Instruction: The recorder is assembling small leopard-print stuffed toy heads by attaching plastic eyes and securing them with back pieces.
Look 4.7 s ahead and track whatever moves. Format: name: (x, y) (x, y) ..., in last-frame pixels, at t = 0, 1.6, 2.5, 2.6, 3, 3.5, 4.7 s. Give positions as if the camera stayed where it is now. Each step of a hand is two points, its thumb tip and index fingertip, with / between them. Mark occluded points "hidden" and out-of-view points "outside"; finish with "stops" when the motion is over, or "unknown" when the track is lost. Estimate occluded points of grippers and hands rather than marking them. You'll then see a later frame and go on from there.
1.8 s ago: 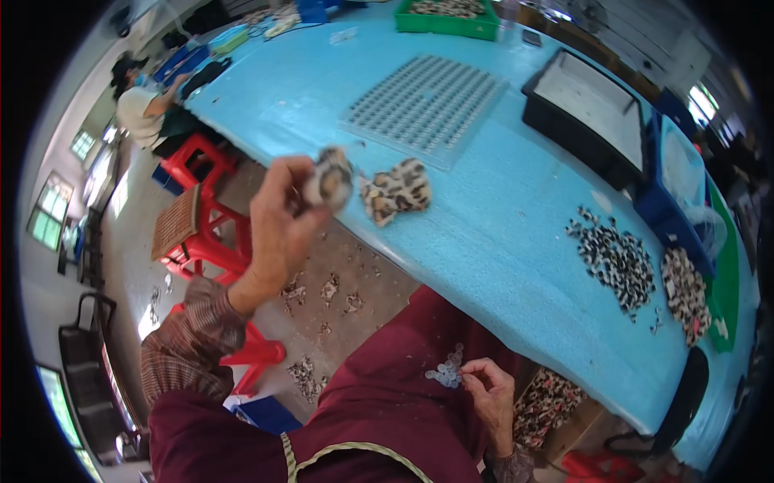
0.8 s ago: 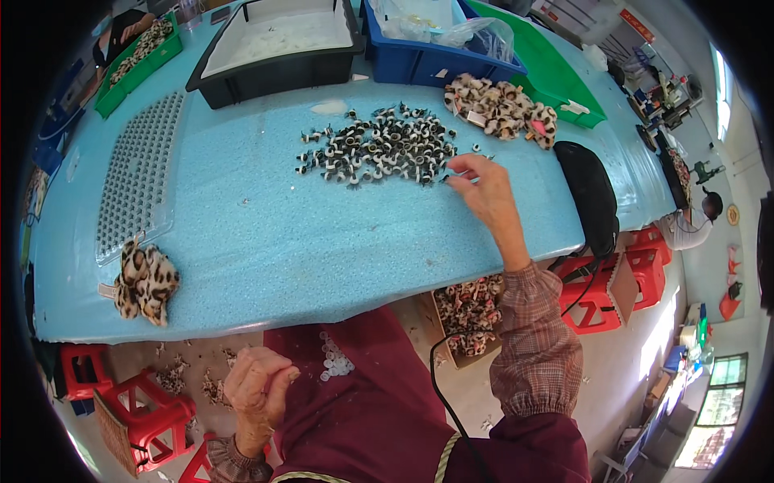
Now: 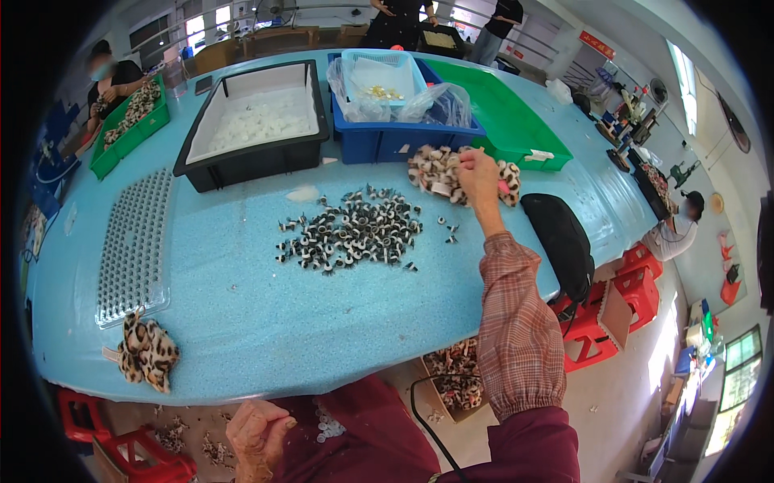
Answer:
leopard-print plush head with tan loop: (467, 173) (301, 393) (270, 426) (269, 426) (269, 434) (275, 433) (294, 455)
left hand: (289, 418)/(281, 417) (269, 383)/(262, 372) (259, 422)/(251, 391) (256, 422)/(250, 392) (266, 433)/(251, 402) (282, 428)/(268, 414) (281, 453)/(283, 450)
right hand: (454, 163)/(459, 157) (320, 400)/(315, 379) (277, 412)/(273, 389) (277, 411)/(274, 389) (282, 421)/(288, 417) (282, 458)/(284, 456) (287, 459)/(287, 439)

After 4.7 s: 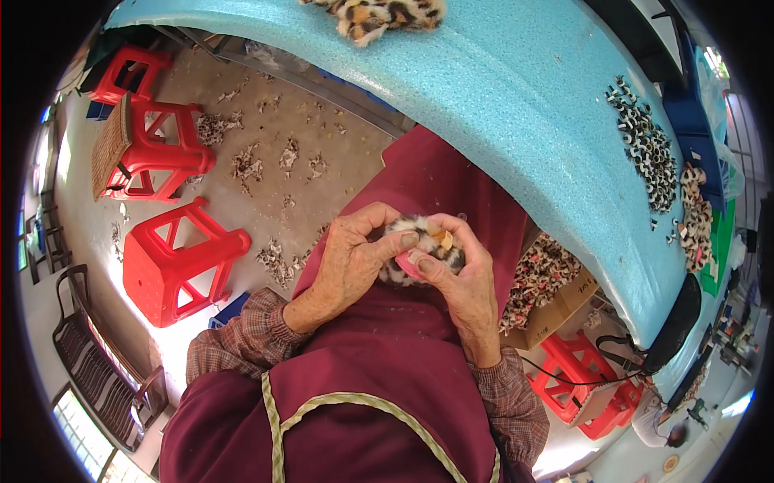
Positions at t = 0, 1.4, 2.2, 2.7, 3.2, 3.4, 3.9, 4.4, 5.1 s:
leopard-print plush head with tan loop: (420, 250) (414, 258) (399, 254) (397, 254) (395, 251) (395, 248) (395, 244) (403, 258) (398, 260)
left hand: (408, 236)/(405, 233) (406, 243)/(405, 245) (395, 246)/(402, 229) (396, 246)/(397, 233) (389, 241)/(390, 221) (390, 237)/(388, 218) (396, 232)/(393, 221) (393, 234)/(387, 236) (399, 252)/(412, 245)
right hand: (417, 251)/(428, 227) (422, 245)/(429, 237) (410, 246)/(414, 239) (412, 251)/(414, 236) (429, 248)/(444, 234) (423, 257)/(433, 259) (406, 259)/(414, 264) (430, 244)/(425, 239) (455, 239)/(447, 232)

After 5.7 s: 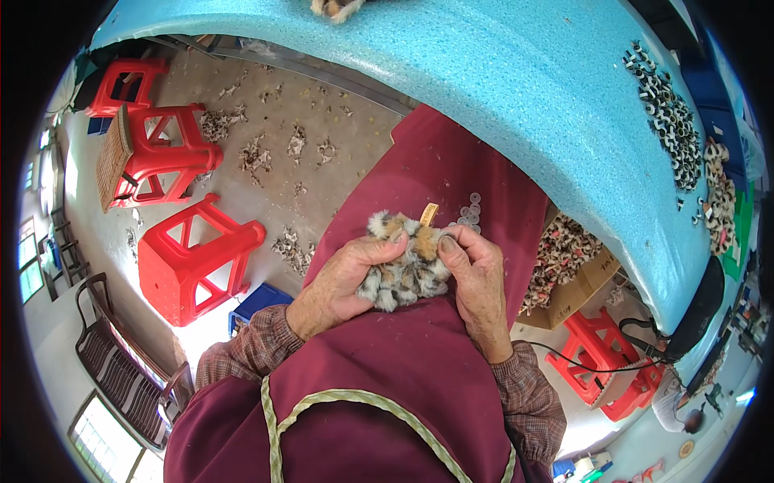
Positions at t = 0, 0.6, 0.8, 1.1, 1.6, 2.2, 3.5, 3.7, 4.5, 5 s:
leopard-print plush head with tan loop: (405, 262) (410, 271) (396, 270) (380, 263) (396, 245) (414, 234) (409, 266) (408, 274) (397, 310) (407, 318)
black plastic toy eye: hidden hidden hidden hidden (656, 138) (685, 183) (427, 264) hidden hidden hidden
left hand: (399, 233)/(424, 240) (402, 241)/(424, 251) (388, 242)/(411, 249) (362, 238)/(383, 230) (381, 218)/(396, 218) (400, 202)/(427, 204) (416, 272)/(420, 248) (413, 289)/(417, 263) (403, 317)/(411, 292) (400, 327)/(406, 318)
right hand: (440, 238)/(432, 245) (447, 242)/(436, 248) (431, 253)/(426, 256) (506, 234)/(507, 230) (653, 146)/(660, 134) (687, 182)/(683, 174) (431, 267)/(432, 256) (428, 275)/(429, 270) (410, 328)/(421, 319) (442, 237)/(443, 229)

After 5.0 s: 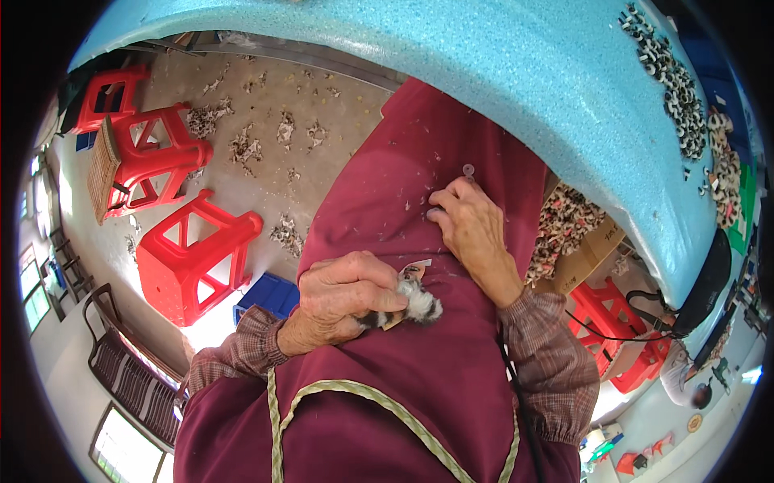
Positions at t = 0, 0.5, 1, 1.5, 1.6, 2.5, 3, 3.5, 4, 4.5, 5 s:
leopard-print plush head with tan loop: (403, 302) (403, 297) (402, 292) (401, 277) (400, 276) (404, 275) (402, 280) (399, 281) (407, 266) (402, 263) (400, 253)
black plastic toy eye: hidden hidden hidden hidden hidden hidden hidden hidden (407, 264) (403, 261) (402, 244)
left hand: (397, 312)/(400, 302) (395, 302)/(402, 294) (387, 285)/(399, 280) (398, 273)/(407, 238) (396, 273)/(405, 241) (408, 277)/(407, 247) (406, 280)/(407, 250) (404, 281)/(402, 253) (413, 275)/(416, 250) (412, 275)/(421, 255) (408, 253)/(418, 234)
right hand: (437, 212)/(438, 203) (410, 252)/(406, 241) (415, 266)/(407, 251) (423, 255)/(420, 249) (422, 254)/(423, 248) (413, 263)/(417, 248) (411, 283)/(417, 260) (418, 278)/(422, 260) (431, 251)/(435, 234) (422, 229)/(429, 213) (444, 223)/(437, 234)

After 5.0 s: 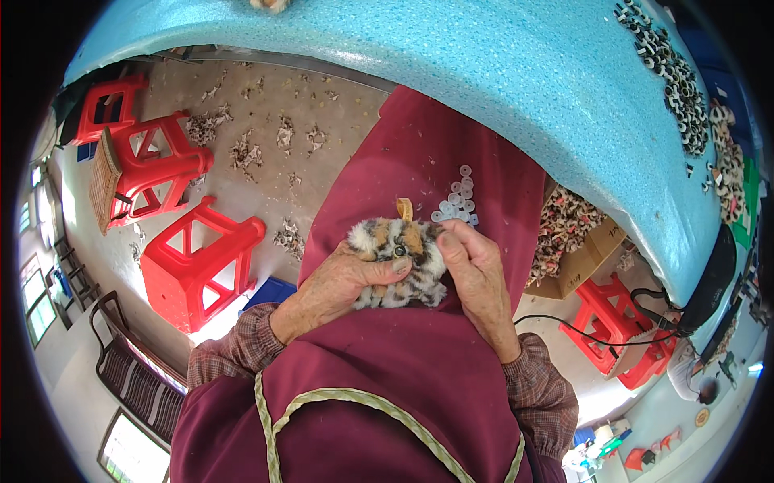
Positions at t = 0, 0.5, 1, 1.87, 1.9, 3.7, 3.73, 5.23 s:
leopard-print plush head with tan loop: (397, 261) (397, 257) (388, 253) (396, 232) (395, 236) (411, 251) (410, 251) (389, 327)
black plastic toy eye: hidden hidden (690, 171) hidden hidden (432, 268) (431, 269) hidden
left hand: (405, 261)/(415, 241) (403, 263)/(416, 240) (391, 258)/(408, 237) (388, 235)/(401, 218) (393, 235)/(407, 221) (430, 284)/(416, 254) (431, 286)/(417, 257) (394, 323)/(410, 312)
right hand: (440, 229)/(435, 240) (441, 225)/(441, 244) (507, 246)/(502, 239) (675, 178)/(679, 170) (676, 196)/(681, 187) (447, 267)/(445, 257) (446, 268)/(444, 258) (483, 230)/(484, 221)

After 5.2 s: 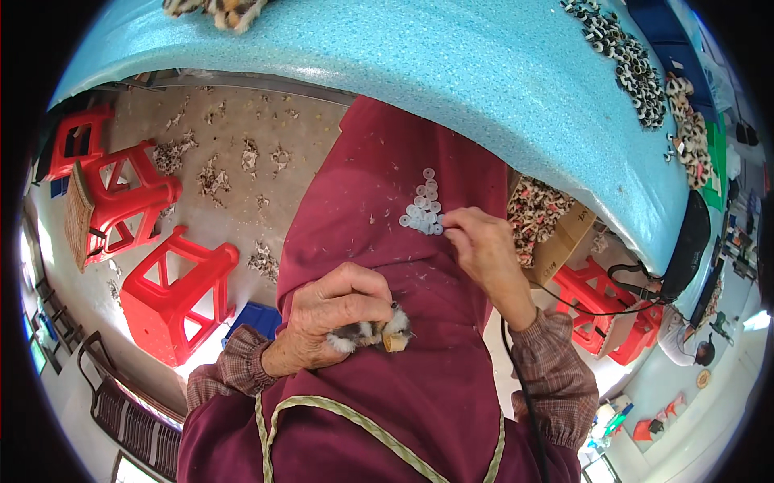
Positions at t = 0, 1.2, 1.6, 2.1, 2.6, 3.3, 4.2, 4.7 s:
leopard-print plush head with tan loop: (373, 331) (367, 334) (366, 324) (369, 311) (367, 308) (377, 288) (381, 284) (382, 291)
translucent plastic back washer: (440, 221) (391, 299) (386, 291) hidden hidden hidden hidden hidden
left hand: (376, 326)/(391, 313) (372, 331)/(386, 315) (366, 315)/(385, 296) (380, 307)/(391, 273) (374, 299)/(380, 269) (394, 304)/(388, 268) (392, 290)/(391, 267) (395, 304)/(386, 265)
right hand: (453, 227)/(453, 218) (396, 301)/(387, 283) (392, 294)/(383, 280) (394, 287)/(393, 279) (394, 287)/(406, 277) (417, 262)/(428, 258) (410, 290)/(414, 257) (386, 320)/(395, 260)

